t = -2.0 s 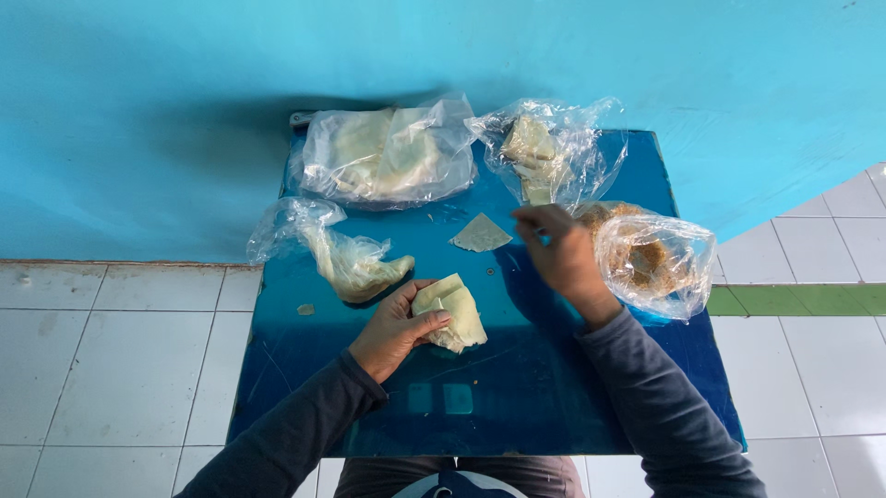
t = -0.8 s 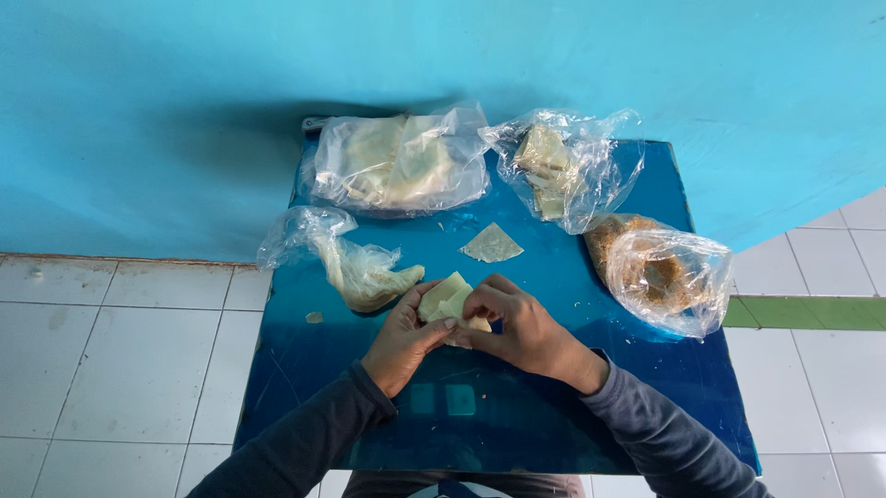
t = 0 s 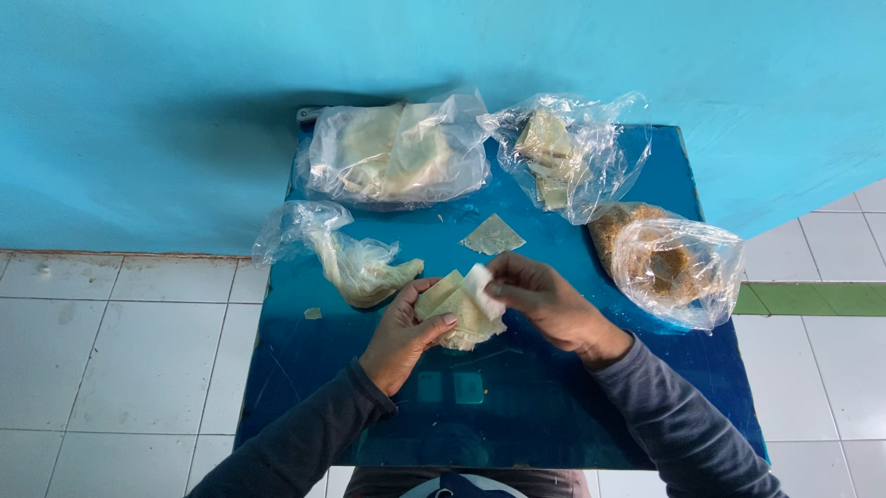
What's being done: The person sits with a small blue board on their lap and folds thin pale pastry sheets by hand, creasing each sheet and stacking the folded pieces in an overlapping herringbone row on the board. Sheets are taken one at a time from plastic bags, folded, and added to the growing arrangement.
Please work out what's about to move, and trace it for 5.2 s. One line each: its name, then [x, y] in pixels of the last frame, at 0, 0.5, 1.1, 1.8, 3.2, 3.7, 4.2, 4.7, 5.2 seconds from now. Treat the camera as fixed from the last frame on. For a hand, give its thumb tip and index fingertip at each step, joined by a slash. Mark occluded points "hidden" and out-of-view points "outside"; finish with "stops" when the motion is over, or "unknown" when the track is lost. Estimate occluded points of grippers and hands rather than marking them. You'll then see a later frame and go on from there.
thin triangular pastry sheet: [482, 290] [497, 226] [491, 235] [476, 225] stops
thin triangular pastry sheet: hidden hidden hidden [455, 300] [508, 266] [497, 237] [486, 235] [472, 238] [472, 238]
right hand: [490, 290]/[481, 285] [514, 239]/[507, 227] [501, 264]/[488, 242] [481, 311]/[481, 293] [536, 247]/[529, 236] [502, 255]/[496, 237] [486, 275]/[476, 246] [502, 258]/[495, 239] [469, 346]/[464, 312]

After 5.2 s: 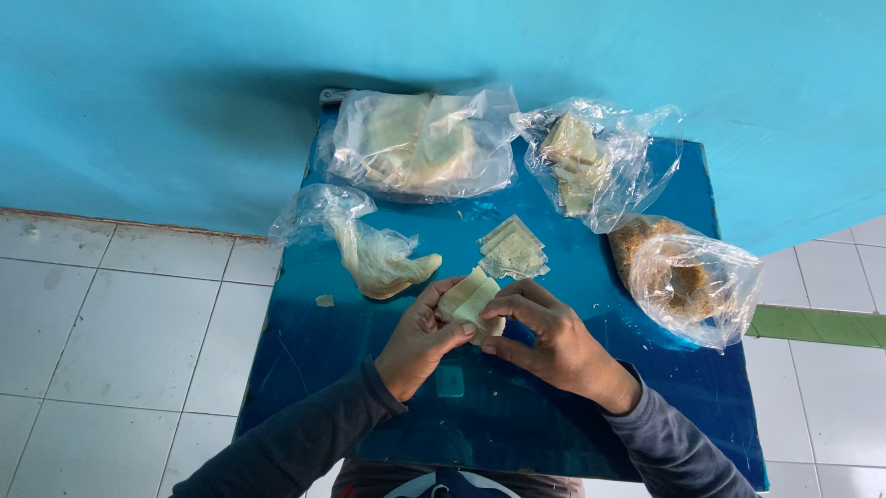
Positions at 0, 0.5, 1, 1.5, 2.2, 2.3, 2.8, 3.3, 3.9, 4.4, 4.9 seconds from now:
stack of pale pastry sheets: [469, 303] [465, 308] [462, 313] [469, 318] [470, 325] [470, 325] [469, 319] [465, 303] stops
thin triangular pastry sheet: hidden [480, 311] [490, 312] [523, 284] [516, 259] stops
thin triangular pastry sheet: hidden hidden hidden hidden hidden hidden hidden [475, 308] [495, 305] [577, 241] [511, 270]
left hand: [470, 328]/[473, 286] [475, 331]/[474, 290] [470, 324]/[470, 291] [467, 323]/[464, 298] [470, 324]/[468, 300] [471, 324]/[470, 300] [465, 318]/[465, 297] [463, 322]/[468, 288] [465, 325]/[465, 294] [459, 320]/[458, 290] [455, 316]/[454, 285]
right hand: [486, 352]/[484, 317] [493, 327]/[486, 321] [501, 310]/[490, 312] [544, 280]/[537, 274] [518, 287]/[508, 263] [516, 291]/[506, 266] [508, 290]/[503, 268] [473, 347]/[479, 312] [511, 306]/[502, 299] [583, 240]/[580, 228] [518, 301]/[503, 272]

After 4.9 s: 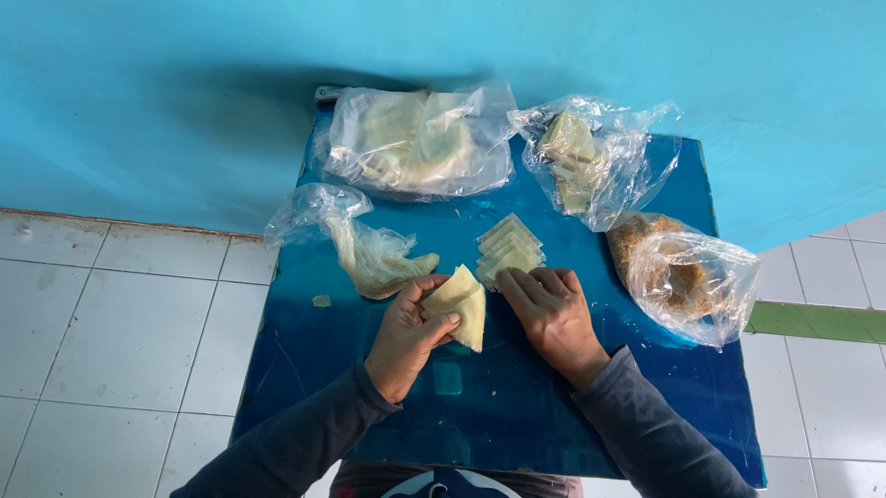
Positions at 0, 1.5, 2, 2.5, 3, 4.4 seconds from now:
stack of pale pastry sheets: [461, 306] [460, 300] [454, 295] [453, 292] [450, 289] [467, 347]
thin triangular pastry sheet: hidden [519, 294] [514, 274] [512, 279] stops
crumpled thin pastry sheet: hidden hidden [492, 347] [492, 347] [492, 347] [488, 329]
left hand: [453, 313]/[453, 283] [452, 312]/[451, 284] [448, 304]/[446, 278] [447, 302]/[446, 276] [443, 297]/[440, 271] [474, 353]/[465, 343]
right hand: [516, 298]/[501, 269] [541, 278]/[529, 280] [516, 293]/[510, 273] [508, 318]/[493, 290] [498, 334]/[503, 318] [515, 332]/[515, 310]

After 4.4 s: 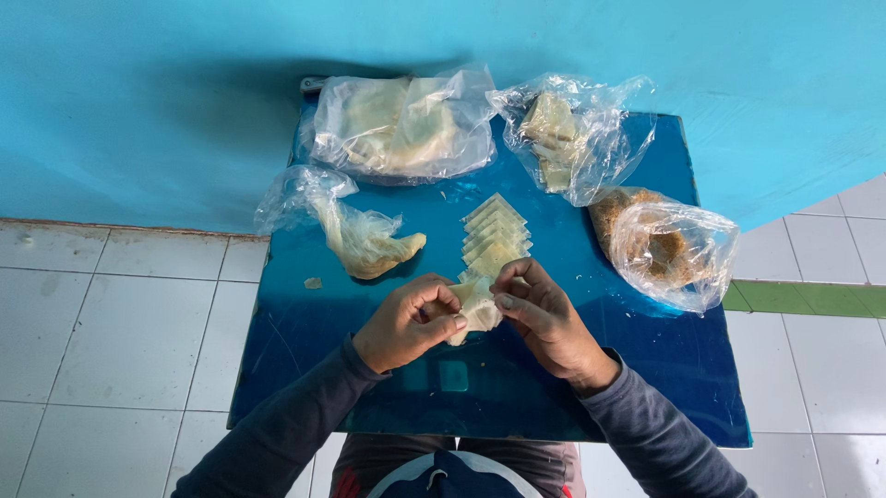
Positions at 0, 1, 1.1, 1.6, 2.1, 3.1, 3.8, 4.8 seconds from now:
stack of pale pastry sheets: [457, 320] [453, 322] [453, 328] [450, 332] [455, 306] [434, 275] [440, 279] [460, 283]
crumpled thin pastry sheet: [478, 303] [478, 305] [475, 308] [472, 310] [488, 308] [485, 278] [485, 278] hidden
left hand: [463, 325]/[455, 316] [450, 305]/[461, 305] [450, 311]/[463, 306] [450, 299]/[458, 312] [444, 287]/[456, 303] [424, 273]/[433, 277] [430, 280]/[437, 281] [443, 299]/[453, 259]
right hand: [502, 303]/[502, 282] [497, 314]/[489, 300] [500, 313]/[484, 302] [484, 331]/[480, 311] [508, 308]/[494, 293] [502, 278]/[497, 265] [492, 290]/[492, 274] [469, 320]/[476, 285]

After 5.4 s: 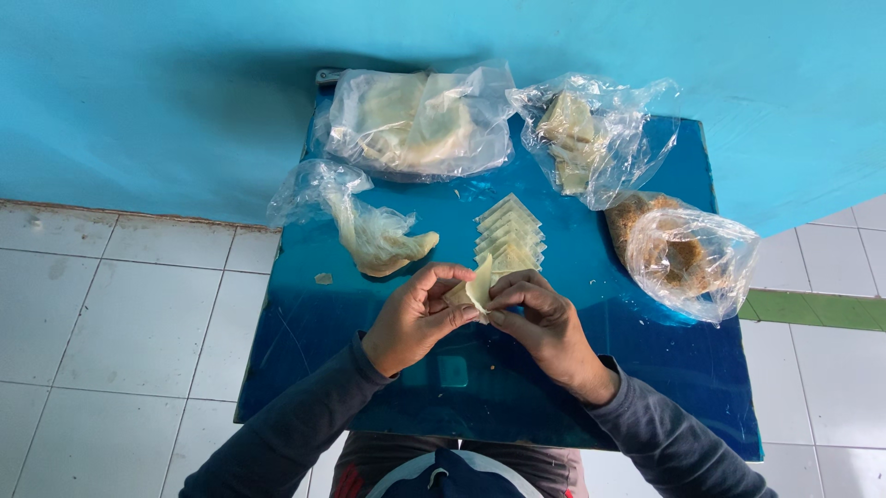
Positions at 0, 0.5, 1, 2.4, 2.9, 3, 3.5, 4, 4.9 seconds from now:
stack of pale pastry sheets: [468, 290] [471, 305] [476, 305] [475, 298] [478, 300] [475, 299] [450, 271] [450, 275] [478, 289]
thin triangular pastry sheet: [480, 290] [484, 305] [495, 301] [523, 280] [497, 305] [502, 300] [554, 254] [507, 269] [512, 265]
left hand: [469, 312]/[472, 281] [483, 328]/[483, 290] [474, 322]/[479, 299] [464, 308]/[466, 301] [476, 316]/[492, 309] [474, 313]/[488, 305] [447, 286]/[439, 249] [448, 287]/[441, 257] [463, 310]/[477, 275]
right hand: [495, 319]/[492, 311] [490, 319]/[486, 308] [517, 298]/[504, 296] [554, 275]/[549, 264] [515, 300]/[505, 283] [513, 309]/[503, 288] [554, 257]/[560, 244] [516, 312]/[499, 284] [484, 326]/[495, 294]

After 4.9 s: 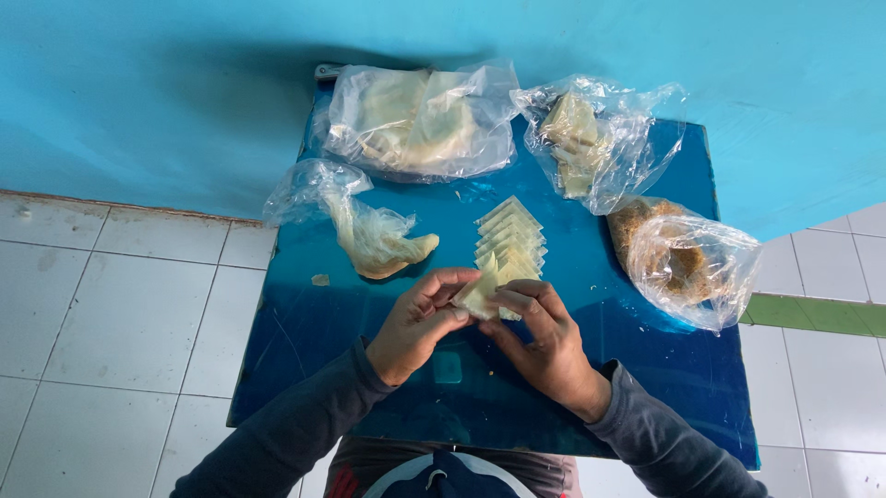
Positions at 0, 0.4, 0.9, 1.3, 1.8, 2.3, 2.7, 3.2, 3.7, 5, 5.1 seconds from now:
stack of pale pastry sheets: [478, 293] [475, 296] [472, 298] [474, 304] [462, 292] [452, 283] [458, 285] [477, 302] [468, 307] [458, 286] [459, 287]
thin triangular pastry sheet: hidden hidden [483, 300] [497, 309] [578, 260] [511, 288] [512, 290] [512, 281] stops
thin triangular pastry sheet: hidden hidden hidden hidden hidden hidden hidden hidden [487, 309] [510, 303] [508, 304]
left hand: [462, 314]/[477, 279] [478, 327]/[479, 287] [478, 326]/[479, 292] [473, 323]/[469, 299] [446, 304]/[450, 289] [441, 296]/[444, 282] [446, 299]/[450, 283] [472, 318]/[477, 288] [478, 323]/[476, 292] [452, 287]/[448, 272] [452, 287]/[448, 272]
right hand: [483, 331]/[495, 298] [484, 333]/[495, 306] [492, 327]/[491, 314] [516, 309]/[508, 301] [596, 253]/[590, 242] [515, 323]/[501, 294] [505, 332]/[489, 304] [484, 337]/[494, 300] [497, 324]/[498, 308] [507, 340]/[492, 317] [505, 340]/[491, 318]

